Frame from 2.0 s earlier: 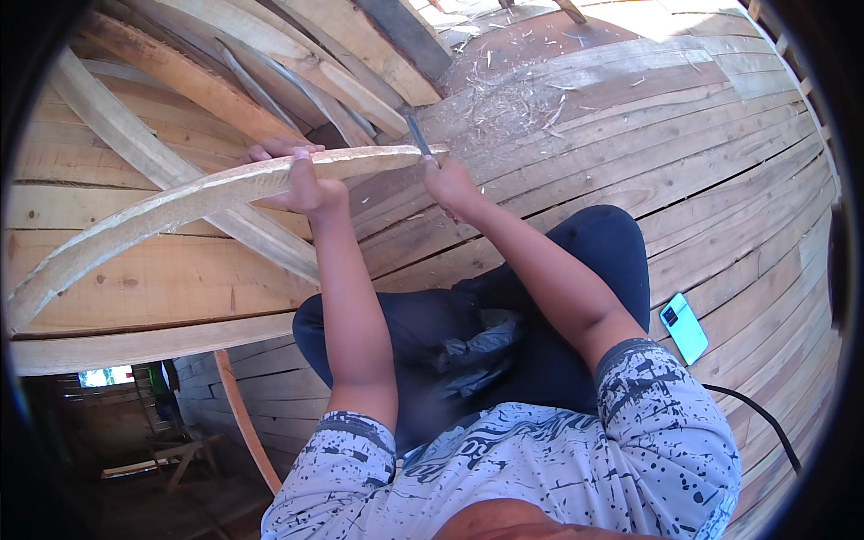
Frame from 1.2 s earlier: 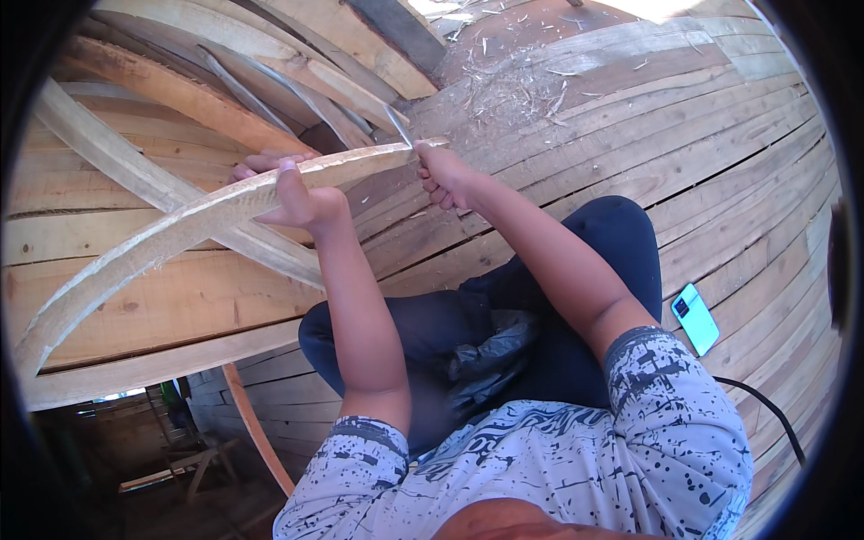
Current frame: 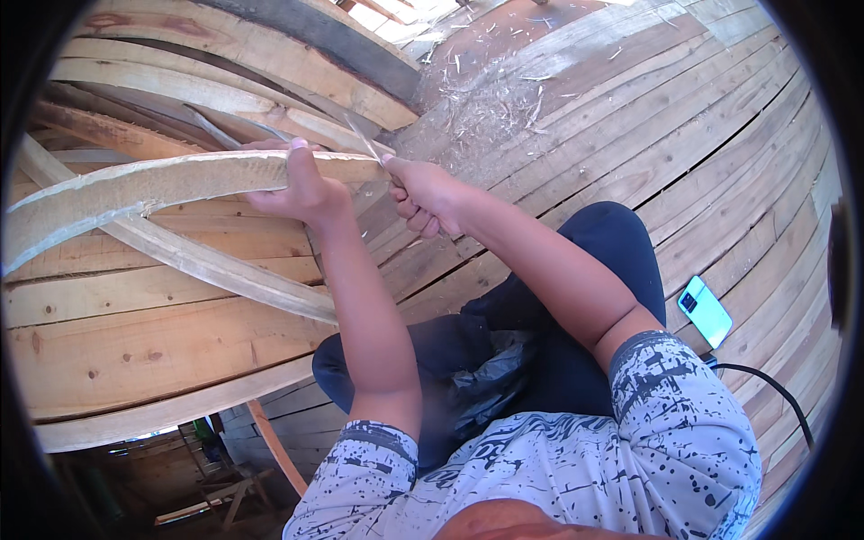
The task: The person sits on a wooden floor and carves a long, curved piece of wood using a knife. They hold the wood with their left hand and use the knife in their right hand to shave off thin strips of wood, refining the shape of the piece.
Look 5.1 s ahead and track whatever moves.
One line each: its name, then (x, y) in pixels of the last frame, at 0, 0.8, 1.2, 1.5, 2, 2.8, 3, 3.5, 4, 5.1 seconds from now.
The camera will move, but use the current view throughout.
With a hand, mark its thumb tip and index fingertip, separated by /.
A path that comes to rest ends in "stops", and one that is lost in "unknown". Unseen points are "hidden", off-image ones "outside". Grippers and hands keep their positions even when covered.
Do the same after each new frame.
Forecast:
long curved wooden strip: (216, 174) (223, 196) (224, 170) (222, 174) (213, 218) (225, 275) (222, 279) (218, 282) (284, 299) (233, 169)
carving knife: (377, 155) (381, 156) (405, 153) (411, 152) (380, 173) (395, 188) (409, 178) (402, 160) (409, 135) (373, 141)
left hand: (298, 139)/(283, 144) (283, 151)/(243, 167) (285, 135)/(236, 155) (286, 140)/(251, 148) (284, 174)/(262, 180) (277, 231)/(243, 230) (271, 227)/(231, 229) (308, 234)/(234, 226) (173, 388)/(177, 396) (145, 169)/(134, 184)
right hand: (394, 158)/(410, 191) (393, 160)/(408, 196) (402, 153)/(415, 185) (414, 154)/(421, 184) (384, 184)/(403, 194) (400, 199)/(416, 203) (407, 184)/(425, 194) (392, 175)/(395, 198) (404, 150)/(407, 176) (381, 142)/(399, 152)

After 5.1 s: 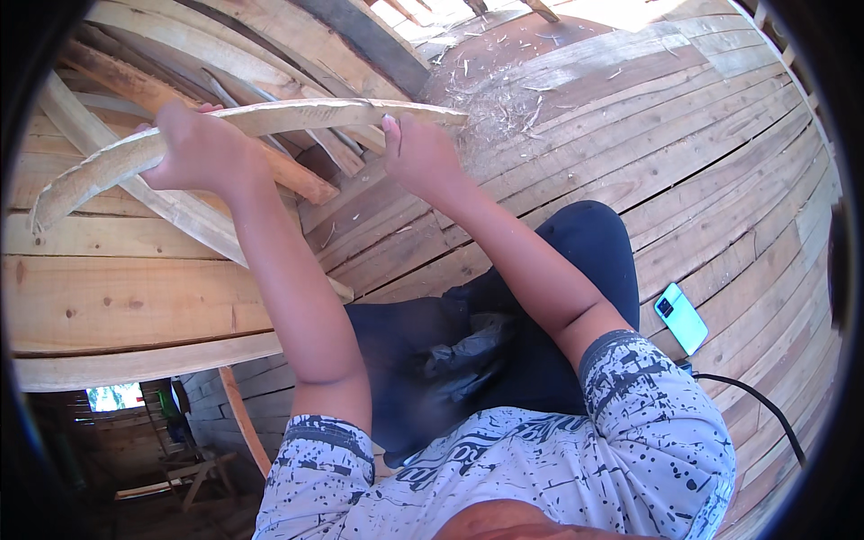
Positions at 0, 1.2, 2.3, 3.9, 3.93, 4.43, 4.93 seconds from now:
long curved wooden strip: (257, 119) (244, 109) (256, 109) (252, 119) (251, 121) (217, 155) (210, 104)
carving knife: (381, 120) (431, 91) (421, 105) (423, 112) (422, 112) (419, 140) (413, 144)
left hand: (178, 102)/(162, 116) (184, 84)/(168, 107) (190, 88)/(163, 104) (186, 101)/(157, 120) (185, 104)/(157, 123) (137, 141)/(125, 157) (206, 150)/(150, 140)
right hand: (389, 121)/(403, 135) (438, 103)/(450, 115) (426, 114)/(439, 131) (431, 122)/(444, 131) (430, 122)/(443, 133) (393, 154)/(421, 132) (387, 157)/(403, 135)

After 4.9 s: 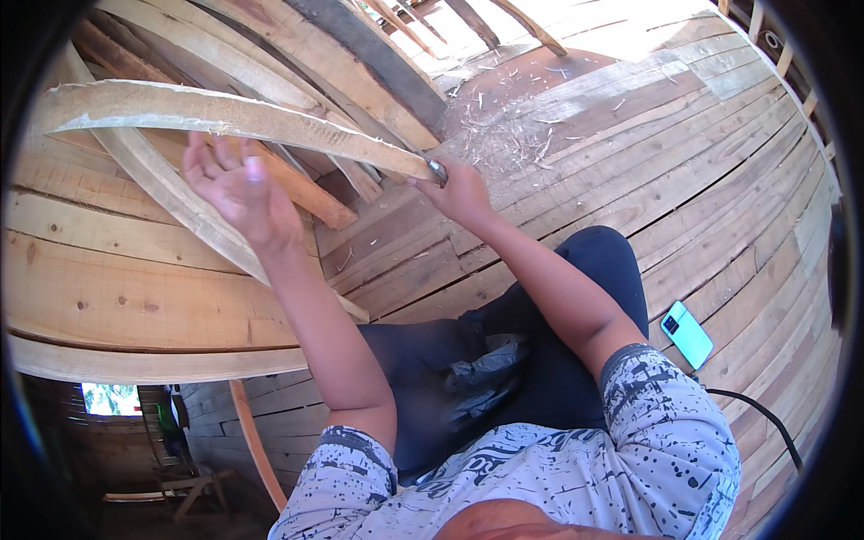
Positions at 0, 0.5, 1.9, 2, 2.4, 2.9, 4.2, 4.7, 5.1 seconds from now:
long curved wooden strip: (246, 117) (271, 213) (227, 202) (226, 180) (248, 155) (233, 169) (222, 229) (222, 227) (227, 233)
carving knife: (437, 171) (423, 166) (410, 141) (425, 186) (484, 183) (435, 184) (398, 189) (431, 208) (452, 185)
left hand: (260, 155)/(198, 139) (291, 175)/(276, 187) (274, 193)/(280, 182) (286, 185)/(292, 174) (299, 171)/(294, 148) (283, 179)/(287, 166) (263, 217)/(278, 206) stops
right hand: (413, 183)/(428, 163) (432, 178)/(451, 185) (427, 161)/(438, 183) (433, 186)/(439, 204) (486, 181)/(505, 184) (441, 192)/(453, 195) (412, 193)/(434, 213) (415, 195)/(441, 214) (436, 162)/(461, 194)

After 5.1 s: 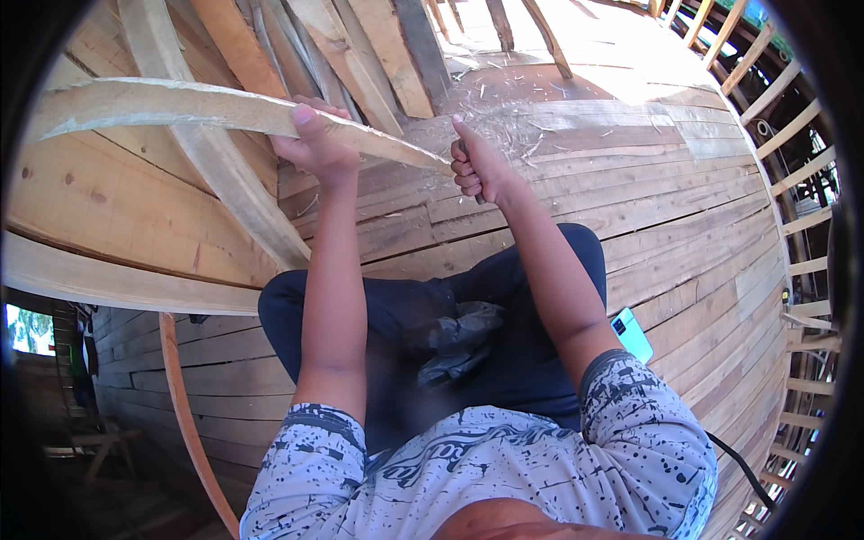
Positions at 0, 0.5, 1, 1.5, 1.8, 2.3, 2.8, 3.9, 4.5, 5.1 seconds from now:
long curved wooden strip: (240, 111) (264, 139) (292, 132) (306, 129) (304, 125) (304, 112) (354, 25) (345, 15) (334, 19) (333, 24)
carving knife: (463, 148) (480, 130) (423, 147) (432, 151) (425, 148) (448, 153) (451, 137) (469, 153) (445, 130) (435, 129)
left hand: (299, 107)/(309, 108) (250, 126)/(275, 121) (244, 112)/(270, 123) (252, 112)/(277, 125) (265, 111)/(289, 125) (325, 103)/(333, 111) (443, 57)/(391, 48) (425, 49)/(383, 35) (416, 55)/(394, 57) (408, 53)/(389, 64)
right hand: (455, 123)/(469, 159) (480, 145)/(475, 153) (430, 157)/(439, 180) (431, 160)/(436, 188) (427, 157)/(432, 187) (448, 162)/(450, 189) (465, 155)/(467, 179) (463, 155)/(462, 178) (459, 150)/(458, 175) (447, 148)/(448, 173)

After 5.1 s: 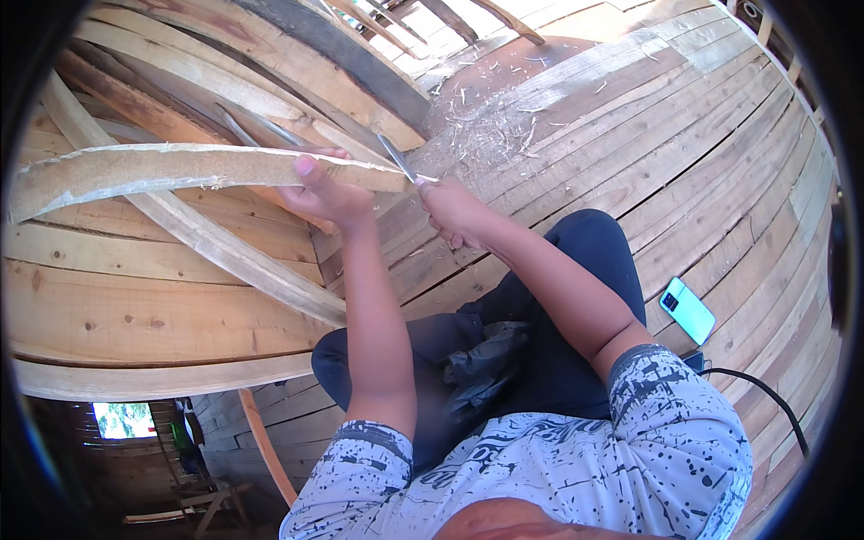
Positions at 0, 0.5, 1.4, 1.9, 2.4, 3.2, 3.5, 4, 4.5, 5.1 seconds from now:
long curved wooden strip: (236, 165) (240, 147) (233, 133) (222, 153) (216, 196) (239, 191) (269, 216) (273, 229) (287, 229) (278, 228)
carving knife: (406, 170) (443, 171) (433, 160) (405, 160) (388, 171) (471, 162) (471, 149) (441, 190) (407, 187) (378, 190)
left hand: (296, 161)/(310, 155) (299, 147)/(301, 137) (304, 130)/(272, 138) (292, 143)/(269, 144) (271, 181)/(261, 175) (248, 180)/(244, 181) (230, 219)/(239, 225) (259, 203)/(252, 219) (280, 211)/(259, 224) (284, 207)/(262, 219)
right hand: (426, 183)/(435, 207) (442, 180)/(445, 205) (435, 171)/(435, 193) (416, 168)/(421, 193) (405, 181)/(412, 204) (474, 167)/(478, 188) (476, 167)/(480, 180) (432, 201)/(446, 216) (421, 190)/(434, 206) (385, 197)/(401, 212)

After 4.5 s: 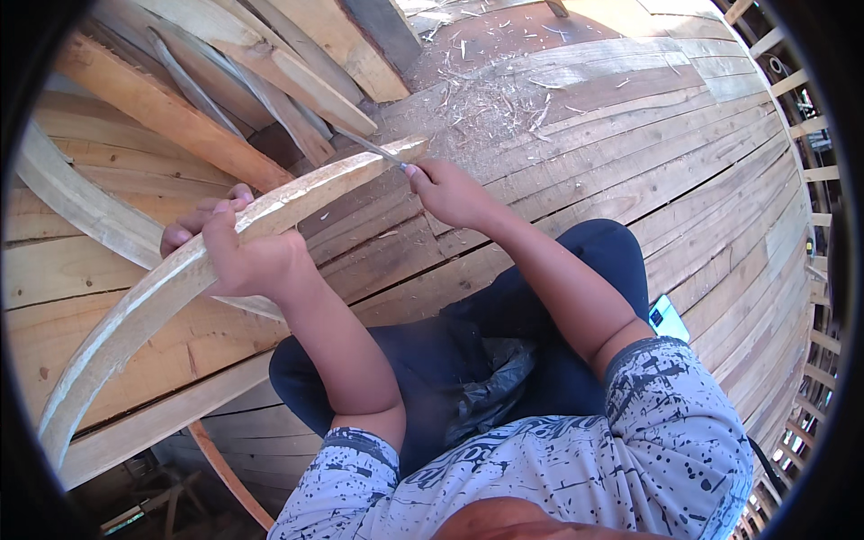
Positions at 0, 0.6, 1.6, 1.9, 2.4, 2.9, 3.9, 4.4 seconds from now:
long curved wooden strip: (229, 235) (214, 232) (217, 252) (226, 248) (229, 257) (235, 250) (221, 242) (243, 246)
carving knife: (391, 158) (357, 163) (363, 176) (338, 194) (378, 169) (398, 162) (376, 157) (413, 147)
left hand: (217, 206)/(183, 227) (224, 197)/(187, 217) (161, 249)/(136, 243) (206, 257)/(166, 258) (237, 265)/(182, 254) (243, 277)/(183, 268) (161, 281)/(163, 225) (199, 304)/(201, 245)
right hand: (412, 165)/(423, 186) (369, 174)/(386, 195) (382, 180)/(399, 204) (365, 200)/(380, 224) (385, 175)/(402, 207) (402, 169)/(416, 202) (384, 169)/(399, 194) (418, 153)/(430, 184)

